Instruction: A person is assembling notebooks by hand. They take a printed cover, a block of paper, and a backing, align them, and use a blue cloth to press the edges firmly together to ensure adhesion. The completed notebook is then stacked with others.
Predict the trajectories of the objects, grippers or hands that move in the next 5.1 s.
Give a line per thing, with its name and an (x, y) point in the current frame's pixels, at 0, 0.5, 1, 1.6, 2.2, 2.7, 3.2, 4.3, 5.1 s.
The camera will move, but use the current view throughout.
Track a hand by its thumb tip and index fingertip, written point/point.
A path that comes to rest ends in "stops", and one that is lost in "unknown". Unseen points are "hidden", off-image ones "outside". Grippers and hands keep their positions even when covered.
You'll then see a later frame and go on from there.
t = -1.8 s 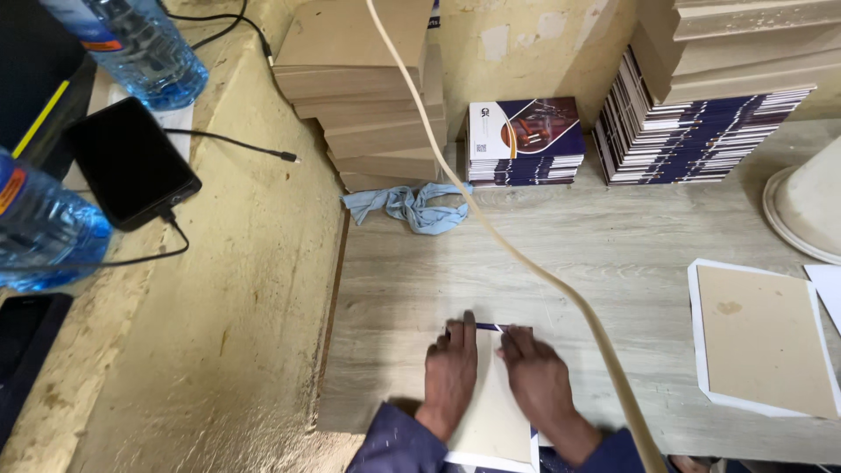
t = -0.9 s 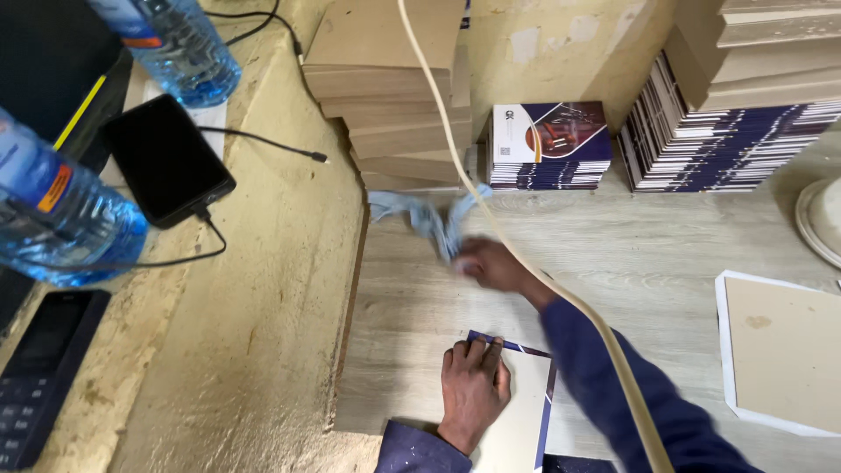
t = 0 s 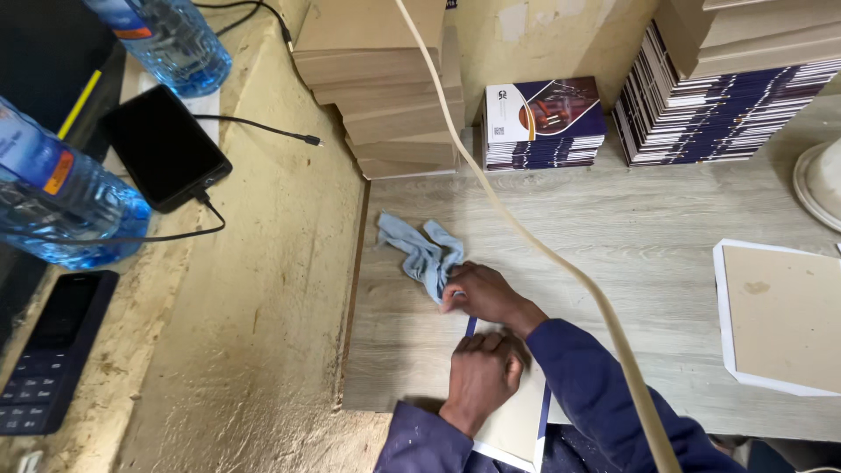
light blue cloth: (426, 258) (418, 248) (418, 248) (418, 248) (418, 248) (418, 248) (418, 248) (418, 248) (534, 275)
cardboard notebook cover with purple printed wrap: (515, 401) (551, 395) (536, 110) stops
cardboard notebook cover with purple printed wrap: (784, 317) (784, 317) (784, 317) (799, 317) (794, 293) (525, 431) (520, 365) (512, 366) (521, 365)
left hand: (514, 365)/(510, 360) (524, 368)/(509, 335) (475, 372)/(481, 362) (764, 390)/(766, 395) (654, 358)/(660, 353) (471, 447)/(463, 431) (472, 336)/(463, 321) (488, 357)/(493, 320) (493, 358)/(495, 323)
right hand: (444, 318)/(447, 316) (589, 424)/(593, 449) (549, 129)/(533, 151) outside outside (574, 414)/(574, 398) (547, 322)/(555, 320) (507, 366)/(518, 327) (563, 314)/(562, 317)

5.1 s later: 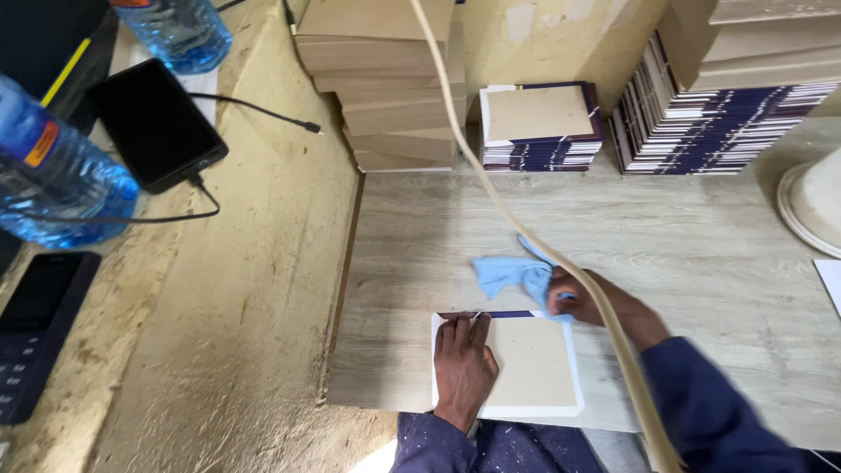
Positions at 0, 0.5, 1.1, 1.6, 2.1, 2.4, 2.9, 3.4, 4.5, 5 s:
light blue cloth: (526, 276) (505, 272) (454, 282) (538, 277) (582, 204) (582, 204) (582, 204) (582, 204) (568, 291) (484, 271)
cardboard notebook cover with purple printed wrap: (510, 364) (509, 366) (506, 368) (474, 390) (541, 420) (517, 401) (509, 346) (504, 352) (514, 362) (515, 362)
left hand: (481, 357)/(486, 322) (478, 354)/(477, 316) (483, 355)/(483, 336) (516, 429)/(513, 425) (488, 426)/(491, 416) (477, 379)/(469, 365) (469, 320)/(474, 307) (480, 335)/(468, 304) (489, 344)/(493, 318) (493, 352)/(492, 326)
right hand: (552, 316)/(551, 318) (517, 319)/(513, 323) (487, 317)/(490, 324) (550, 331)/(545, 331) (571, 383)/(543, 359) (569, 369)/(562, 368) (493, 327)/(503, 302) (496, 337)/(510, 314) (567, 334)/(569, 338) (502, 313)/(493, 318)

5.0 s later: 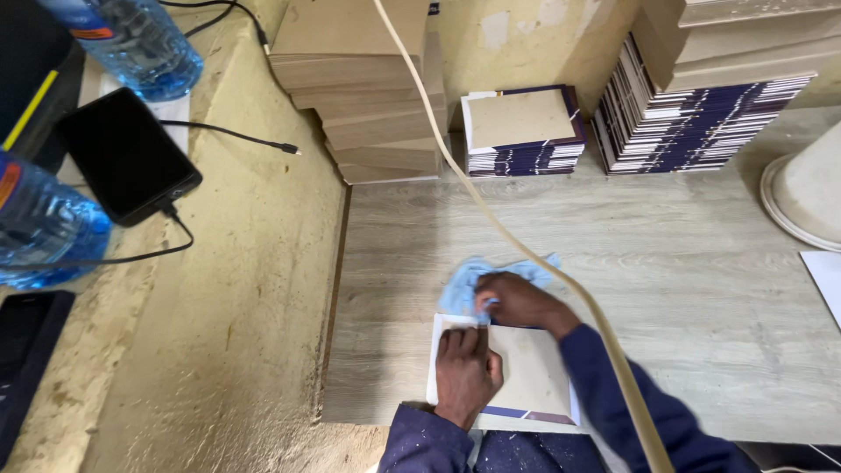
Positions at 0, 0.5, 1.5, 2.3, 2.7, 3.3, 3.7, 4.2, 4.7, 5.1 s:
light blue cloth: (473, 281) (436, 221) (436, 221) (436, 221) (436, 221) (436, 221) (436, 221) (436, 221) (462, 275) (475, 282)
cardboard notebook cover with purple printed wrap: (510, 371) (503, 406) (523, 405) (521, 396) (526, 392) (512, 429) (496, 380) (495, 395) stops
right hand: (495, 321)/(486, 327) (508, 350)/(522, 356) (548, 339)/(549, 331) (564, 334)/(560, 338) (578, 334)/(576, 340) (566, 371)/(544, 378) (506, 329)/(512, 310) (498, 347)/(512, 354) (502, 339)/(511, 346) (518, 341)/(520, 352)

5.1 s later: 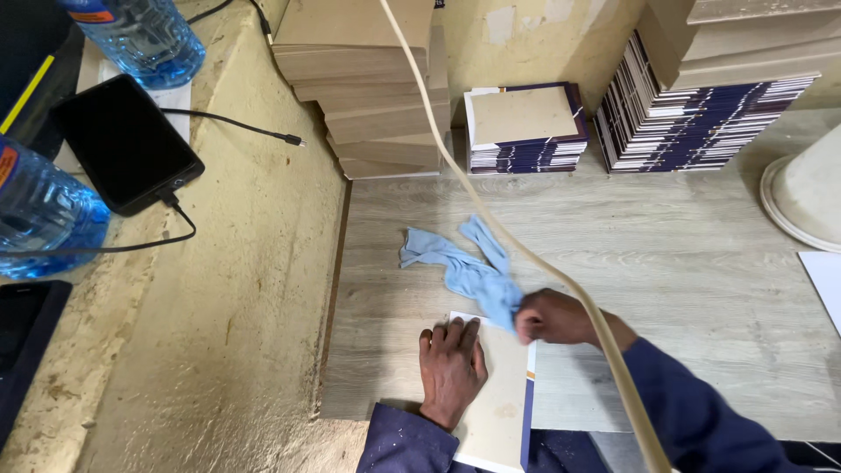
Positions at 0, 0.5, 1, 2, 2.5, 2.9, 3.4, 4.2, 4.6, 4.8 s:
light blue cloth: (478, 276) (423, 239) stops
cardboard notebook cover with purple printed wrap: (495, 393) (483, 366) (500, 404) (513, 392) (521, 397) (511, 391) (523, 395) (520, 400) (496, 378) (488, 382)
left hand: (478, 347)/(477, 324) (509, 403)/(504, 413) unknown
right hand: (520, 335)/(522, 346) (419, 319)/(422, 297) (540, 386)/(526, 346) (551, 344)/(539, 348) (551, 337)/(551, 336) (550, 338)/(541, 331) (567, 329)/(561, 339) (573, 347)/(565, 359) (518, 319)/(517, 317) (493, 343)/(505, 332)

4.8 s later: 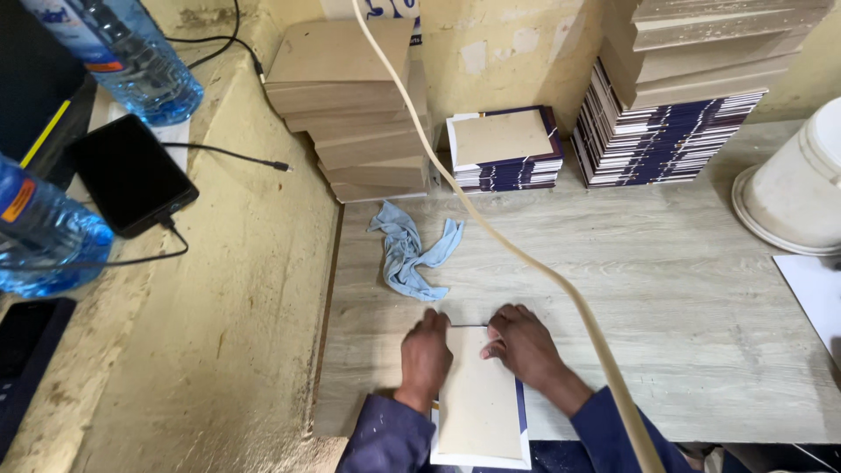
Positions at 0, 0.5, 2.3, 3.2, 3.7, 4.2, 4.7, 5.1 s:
light blue cloth: (410, 254) (409, 250) (420, 268) stops
cardboard notebook cover with purple printed wrap: (480, 395) (484, 405) (542, 402) (514, 126) (523, 117) (501, 133) stops
left hand: (441, 341)/(447, 334) (466, 369)/(464, 342) (485, 383)/(486, 353) (460, 335)/(469, 329) (479, 324)/(488, 321) (500, 308)/(508, 304) (500, 306)/(509, 304) (502, 301)/(510, 301)
right hand: (483, 357)/(495, 345) (431, 316)/(409, 313) unknown

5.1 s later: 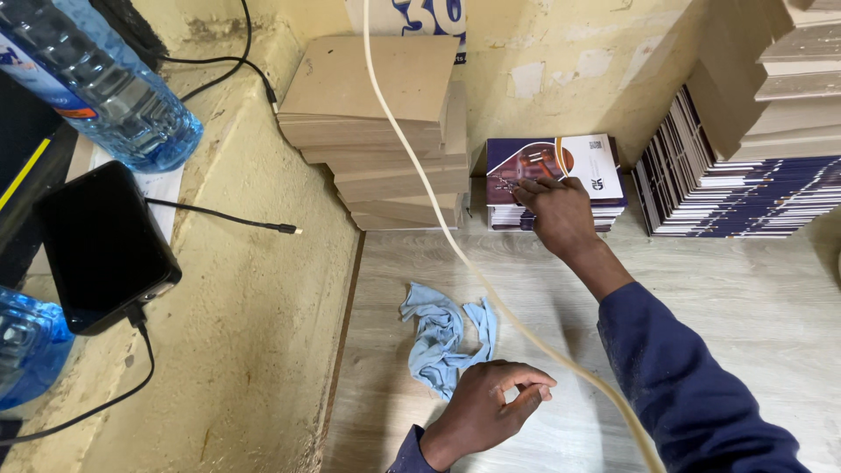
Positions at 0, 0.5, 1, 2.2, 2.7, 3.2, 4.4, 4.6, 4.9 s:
cardboard notebook cover with white paper edges: hidden hidden hidden hidden outside outside (529, 463) (525, 468) outside
left hand: (542, 393)/(553, 394) (515, 183)/(491, 186) (523, 172)/(502, 169) (636, 451)/(648, 439) outside (588, 447)/(595, 434) (488, 418)/(496, 404) (496, 438)/(495, 407) (508, 447)/(512, 411)
right hand: (545, 222)/(516, 200) (625, 157)/(618, 168) (644, 160)/(608, 167) (637, 369)/(565, 345) outside outside (508, 430)/(515, 402) (516, 430)/(509, 412) (519, 451)/(514, 416)

